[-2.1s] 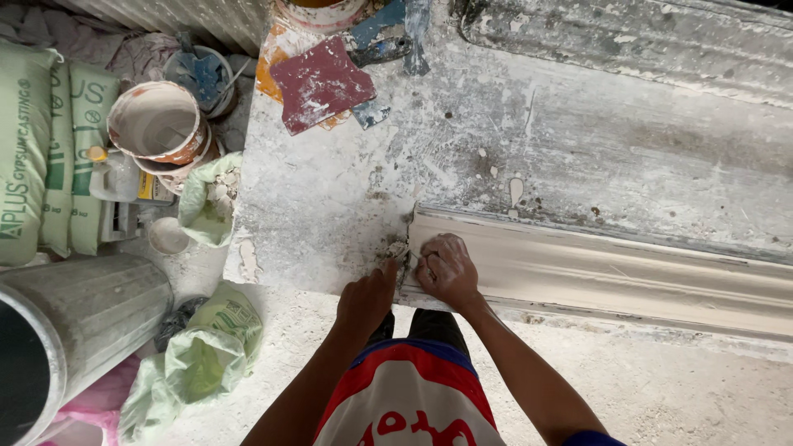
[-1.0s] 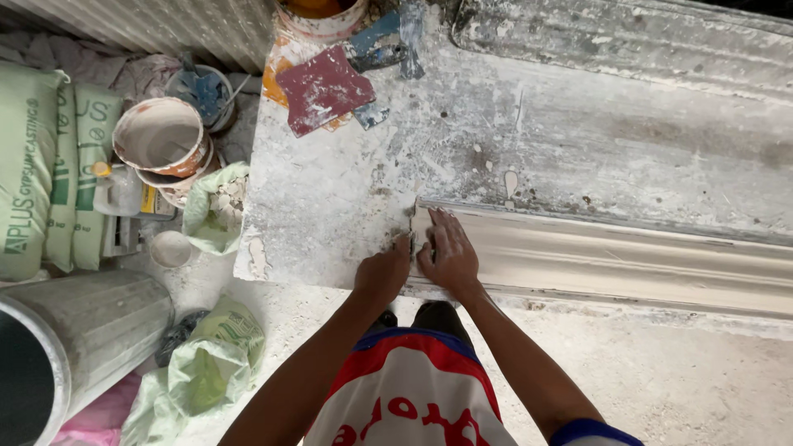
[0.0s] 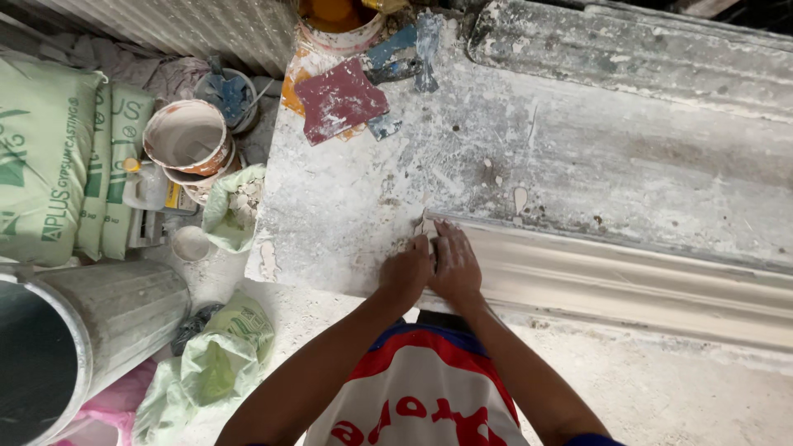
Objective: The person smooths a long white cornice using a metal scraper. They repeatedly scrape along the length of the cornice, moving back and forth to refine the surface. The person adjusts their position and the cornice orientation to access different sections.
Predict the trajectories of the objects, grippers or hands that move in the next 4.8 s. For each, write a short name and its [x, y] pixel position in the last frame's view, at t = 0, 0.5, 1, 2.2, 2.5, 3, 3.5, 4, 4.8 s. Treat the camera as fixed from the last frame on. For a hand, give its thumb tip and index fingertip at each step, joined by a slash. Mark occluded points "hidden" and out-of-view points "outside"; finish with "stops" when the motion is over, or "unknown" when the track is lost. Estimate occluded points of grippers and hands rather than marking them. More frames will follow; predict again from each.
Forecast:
small metal scraper: hidden hidden hidden [491, 248] [512, 251] [467, 239] [483, 238] [465, 215] [478, 201]
left hand: [430, 256]/[418, 250] [413, 243]/[411, 231] [438, 260]/[427, 236] [473, 254]/[472, 241] [489, 260]/[485, 243] [449, 243]/[449, 229] [495, 257]/[491, 247] [430, 220]/[452, 206] [449, 198]/[467, 190]
right hand: [431, 252]/[434, 239] [437, 258]/[441, 242] [456, 263]/[454, 239] [502, 260]/[493, 242] [521, 263]/[510, 243] [478, 251]/[467, 232] [494, 307]/[487, 266] [549, 273]/[605, 261] [544, 258]/[601, 238]

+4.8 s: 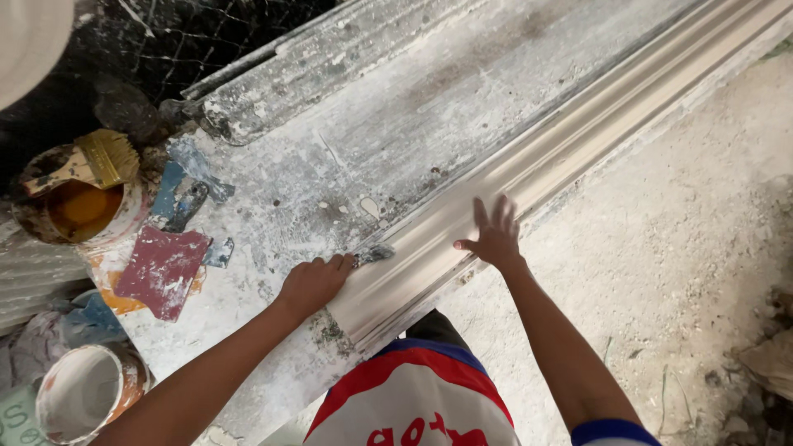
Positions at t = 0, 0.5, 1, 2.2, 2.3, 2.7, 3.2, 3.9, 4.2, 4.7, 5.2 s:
small metal scraper: [364, 256] [400, 237] [415, 230] [472, 192] [471, 196] [485, 185] [511, 176] [547, 155] [553, 150] [584, 128] [574, 131]
left hand: [340, 274]/[348, 255] [378, 249]/[380, 242] [390, 242]/[391, 238] [459, 204]/[459, 197] [461, 201]/[460, 193] [468, 192]/[469, 185] [489, 192]/[489, 174] [531, 168]/[528, 154] [537, 159]/[542, 143] [573, 139]/[564, 129] [556, 144]/[556, 128]
right hand: [453, 246]/[479, 198] [422, 257]/[430, 210] [428, 258]/[431, 212] [498, 218]/[512, 171] [504, 219]/[529, 174] [502, 221]/[537, 178] [504, 219]/[538, 176] [592, 166]/[598, 141] [605, 157]/[609, 123] stops

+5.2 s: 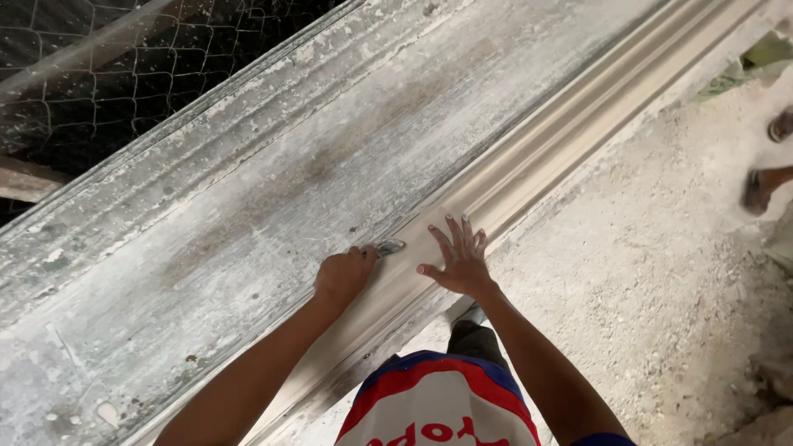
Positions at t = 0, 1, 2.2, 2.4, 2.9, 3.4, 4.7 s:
small metal scraper: [382, 249] [429, 228] [495, 174] [490, 179] [513, 163] [521, 146] [576, 108]
left hand: [358, 269]/[362, 248] [421, 232]/[430, 208] [477, 194]/[480, 174] [475, 191]/[482, 171] [494, 179]/[498, 163] [508, 160]/[508, 145] [556, 120]/[551, 114]
right hand: [418, 268]/[433, 226] [523, 163]/[514, 147] [541, 151]/[533, 131] [573, 136]/[565, 116] [602, 122]/[593, 100] [596, 123]/[589, 100] [599, 128]/[597, 101]

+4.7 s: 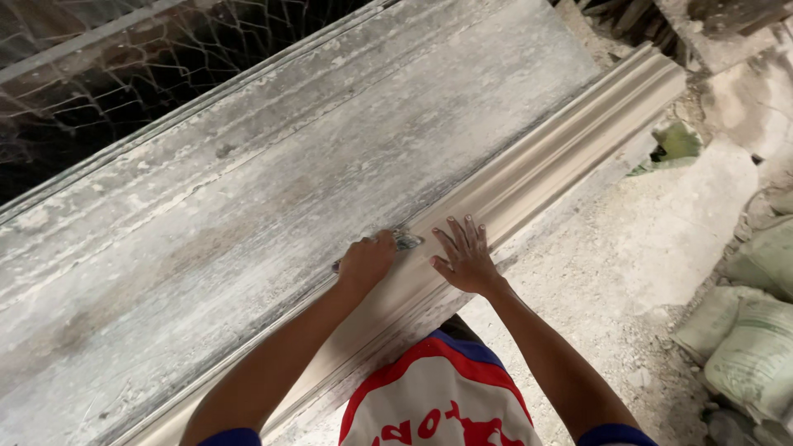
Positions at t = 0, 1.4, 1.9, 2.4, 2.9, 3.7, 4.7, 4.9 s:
small metal scraper: [399, 243] [434, 211] [466, 192] [465, 198] [501, 170] [542, 139] [587, 109] [613, 90]
left hand: [373, 257]/[371, 247] [424, 219]/[426, 205] [447, 206]/[440, 203] [466, 196]/[460, 187] [487, 181]/[486, 167] [528, 151]/[518, 140] [581, 110]/[576, 108] [596, 97]/[592, 93]
right hand: [432, 262]/[436, 228] [524, 199]/[525, 155] [526, 196]/[527, 153] [528, 197]/[528, 154] [605, 119]/[607, 93] [624, 101]/[625, 82] [647, 80]/[658, 67] [647, 81]/[658, 70]

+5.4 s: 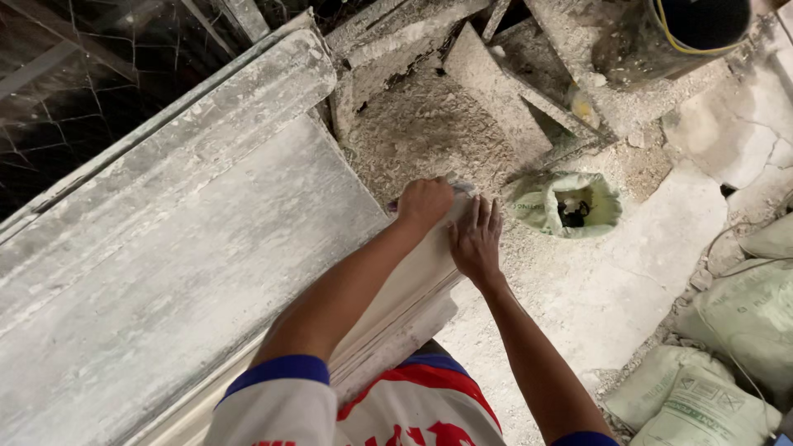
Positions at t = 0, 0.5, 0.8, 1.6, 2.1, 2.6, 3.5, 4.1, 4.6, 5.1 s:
small metal scraper: [456, 188] [359, 292] [341, 353] outside outside outside outside outside outside outside
left hand: [448, 188]/[442, 186] [363, 311]/[359, 299] [345, 377]/[338, 354] outside outside outside outside outside outside outside
right hand: [453, 220]/[481, 195] [440, 223]/[461, 192] [471, 229]/[493, 208] outside/[279, 434] outside outside outside outside outside outside

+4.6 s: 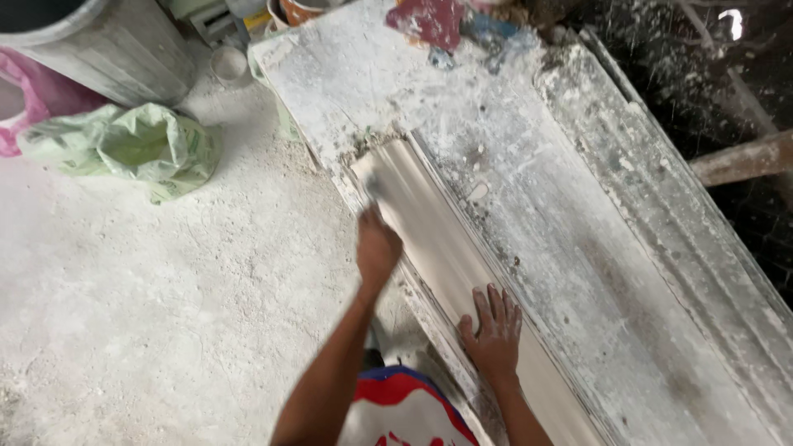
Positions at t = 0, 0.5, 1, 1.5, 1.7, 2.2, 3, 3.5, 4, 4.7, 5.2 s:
small metal scraper: [372, 190] [313, 163] [297, 236] [307, 159] [302, 139] [372, 151] [394, 192] [414, 224] [410, 221] [478, 336] [478, 329]
left hand: [374, 211]/[361, 186] [318, 193]/[307, 178] [300, 257]/[298, 250] [299, 168]/[308, 172] [277, 146]/[285, 155] [334, 130]/[348, 140] [360, 175]/[374, 182] [377, 212]/[396, 218] [384, 212]/[397, 217] [450, 329]/[463, 331] [446, 316]/[462, 322]
right hand: [466, 313]/[476, 287] [464, 312]/[477, 287] [456, 304]/[471, 282] [446, 293]/[467, 277] [438, 306]/[472, 312] [437, 313]/[472, 333] [431, 309]/[467, 331] [432, 305]/[468, 327] [431, 304]/[466, 325] [475, 398]/[517, 422] [497, 418]/outside

